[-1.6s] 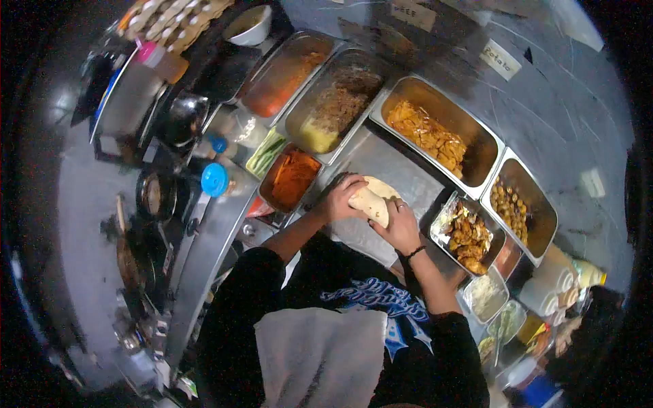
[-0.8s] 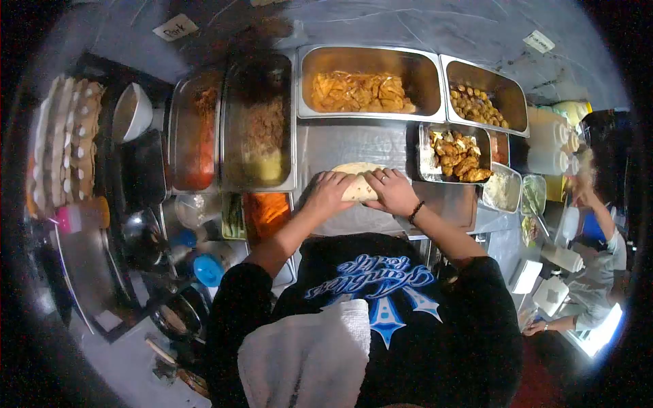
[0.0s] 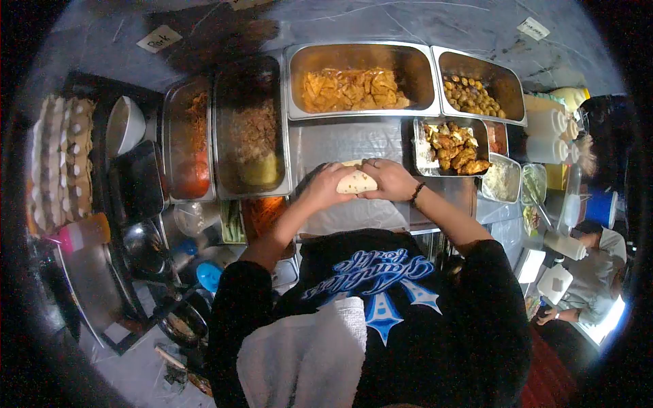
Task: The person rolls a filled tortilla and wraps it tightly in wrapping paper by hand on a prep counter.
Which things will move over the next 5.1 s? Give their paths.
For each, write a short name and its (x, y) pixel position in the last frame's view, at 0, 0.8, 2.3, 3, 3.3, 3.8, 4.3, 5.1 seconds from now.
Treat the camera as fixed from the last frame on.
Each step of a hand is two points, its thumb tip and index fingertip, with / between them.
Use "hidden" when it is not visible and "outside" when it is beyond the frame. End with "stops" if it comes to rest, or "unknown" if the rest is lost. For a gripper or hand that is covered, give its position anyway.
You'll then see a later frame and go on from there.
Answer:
filled flour tortilla: (354, 180) (355, 179) (356, 176) (360, 174) (358, 174) (367, 171) stops
left hand: (352, 200)/(354, 168) (356, 195)/(357, 167) (353, 194)/(357, 161) (351, 189)/(335, 151) (356, 191)/(351, 158) (354, 189)/(351, 161) (353, 186)/(351, 160) (351, 188)/(345, 158)
right hand: (363, 196)/(361, 169) (366, 195)/(364, 167) (367, 190)/(363, 166) (362, 189)/(359, 161) (361, 189)/(359, 160) (380, 180)/(403, 161) (385, 172)/(398, 161) (394, 171)/(400, 159)

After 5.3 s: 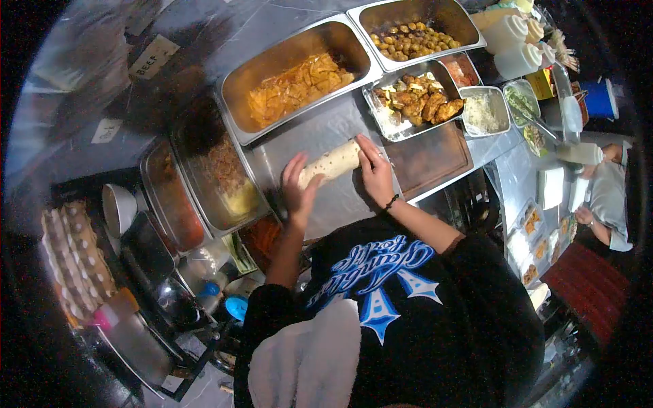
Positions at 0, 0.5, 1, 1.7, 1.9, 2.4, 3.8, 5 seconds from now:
filled flour tortilla: (331, 164) (327, 166) (327, 168) (326, 167) (327, 167) (333, 165) (336, 177) (338, 174)
left hand: (320, 174)/(304, 157) (303, 169)/(293, 160) (303, 165)/(304, 165) (333, 179)/(321, 157) (332, 178)/(321, 156) (336, 188)/(323, 151) (331, 192)/(327, 158) (332, 189)/(334, 161)
right hand: (361, 152)/(359, 136) (357, 149)/(353, 133) (343, 146)/(343, 145) (336, 164)/(333, 150) (336, 164)/(332, 151) (346, 182)/(344, 138) (348, 183)/(338, 158) (326, 127)/(325, 112)

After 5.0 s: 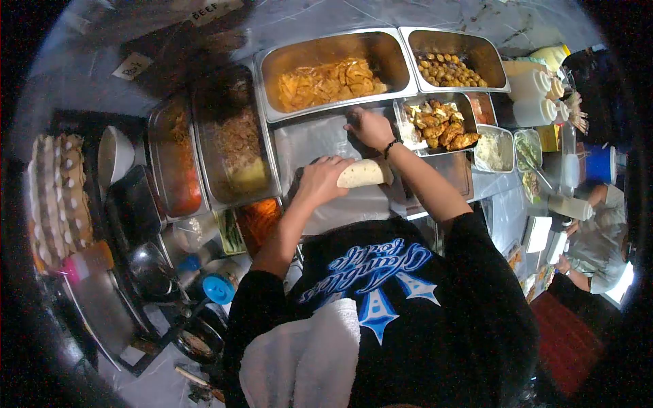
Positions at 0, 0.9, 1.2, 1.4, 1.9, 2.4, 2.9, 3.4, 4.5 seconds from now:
filled flour tortilla: (353, 174) (355, 180) (352, 182) (355, 178) (360, 178) (360, 178) (363, 181) (361, 185) (348, 190)
left hand: (343, 188)/(352, 162) (346, 195)/(355, 168) (345, 195)/(353, 169) (344, 194)/(353, 168) (346, 193)/(354, 167) (346, 194)/(352, 165) (345, 194)/(353, 168) (347, 201)/(349, 174) (327, 186)/(323, 184)
right hand: (349, 128)/(352, 114) (349, 119)/(350, 112) (366, 140)/(363, 124) (398, 180)/(401, 168) (394, 190)/(408, 178) (395, 208)/(413, 199) (404, 200)/(408, 195) (408, 193)/(415, 187) (363, 175)/(364, 172)

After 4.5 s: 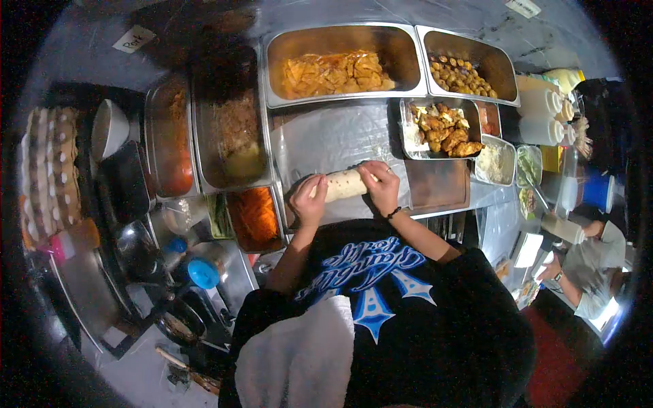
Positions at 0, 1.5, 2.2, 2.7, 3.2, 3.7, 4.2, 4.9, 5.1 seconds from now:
filled flour tortilla: (344, 185) (349, 185) (353, 184) (366, 182) (360, 181) (350, 183) stops
left hand: (323, 178)/(319, 176) (341, 200)/(339, 178) (339, 202)/(326, 176) (374, 198)/(376, 168) (355, 200)/(352, 166) (335, 209)/(306, 176) (323, 181)/(322, 178) stops
right hand: (361, 171)/(363, 168) (369, 193)/(355, 171) (387, 176)/(384, 158) (385, 166)/(384, 160) (478, 146)/(479, 136) (474, 179)/(479, 164) (372, 171)/(374, 164) stops

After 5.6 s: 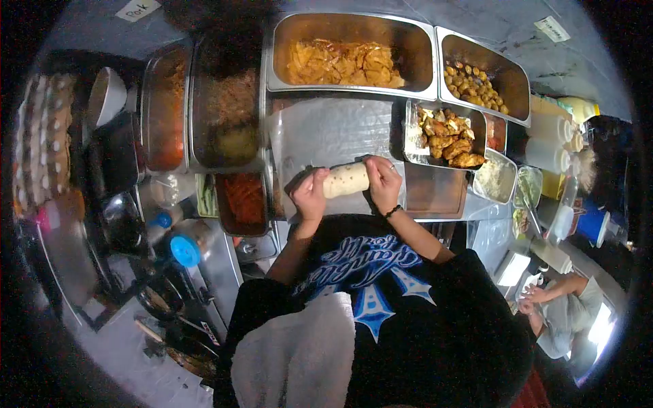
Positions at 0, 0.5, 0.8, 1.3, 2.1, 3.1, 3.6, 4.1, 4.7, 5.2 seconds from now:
translucent white wrapping paper sheet: (338, 153) (338, 153) (338, 153) (336, 148) (335, 134) (334, 156) (340, 154) (338, 145) (336, 153) (344, 150)
left hand: (321, 171)/(323, 170) (344, 195)/(336, 171) (342, 195)/(336, 171) (319, 222)/(322, 213) (309, 163)/(309, 162) (347, 206)/(341, 177) (340, 210)/(342, 190) (327, 202)/(329, 174) (333, 205)/(325, 178) (352, 202)/(343, 168)
right hand: (369, 163)/(367, 160) (360, 176)/(360, 163) (361, 181)/(363, 162) (369, 219)/(366, 204) (363, 154)/(363, 149) (366, 176)/(366, 168) (350, 204)/(354, 185) (353, 198)/(354, 179) (360, 205)/(355, 178) (349, 210)/(350, 178)

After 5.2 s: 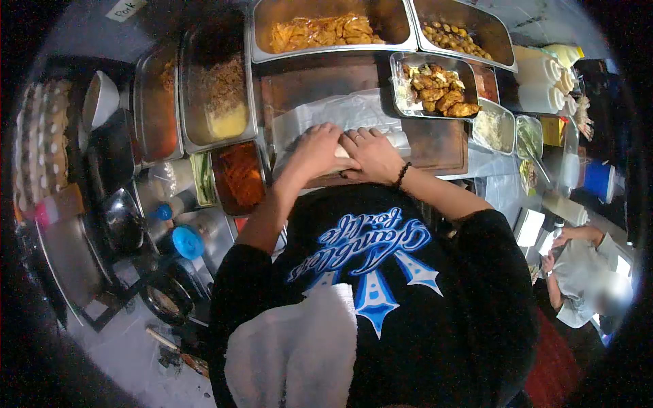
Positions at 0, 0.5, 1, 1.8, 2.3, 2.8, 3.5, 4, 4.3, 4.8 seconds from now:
left hand: (351, 164)/(337, 132) (324, 138)/(343, 122) (341, 178)/(334, 136) (328, 172)/(324, 132) (328, 173)/(324, 131) (328, 172)/(324, 130) (329, 175)/(324, 133) (327, 175)/(322, 133) (323, 170)/(318, 128) (327, 178)/(319, 134)
right hand: (348, 173)/(345, 140) (346, 170)/(346, 145) (346, 169)/(341, 144) (344, 168)/(336, 132) (345, 168)/(335, 131) (355, 170)/(347, 134) (356, 169)/(355, 138) (355, 167)/(352, 128) stops

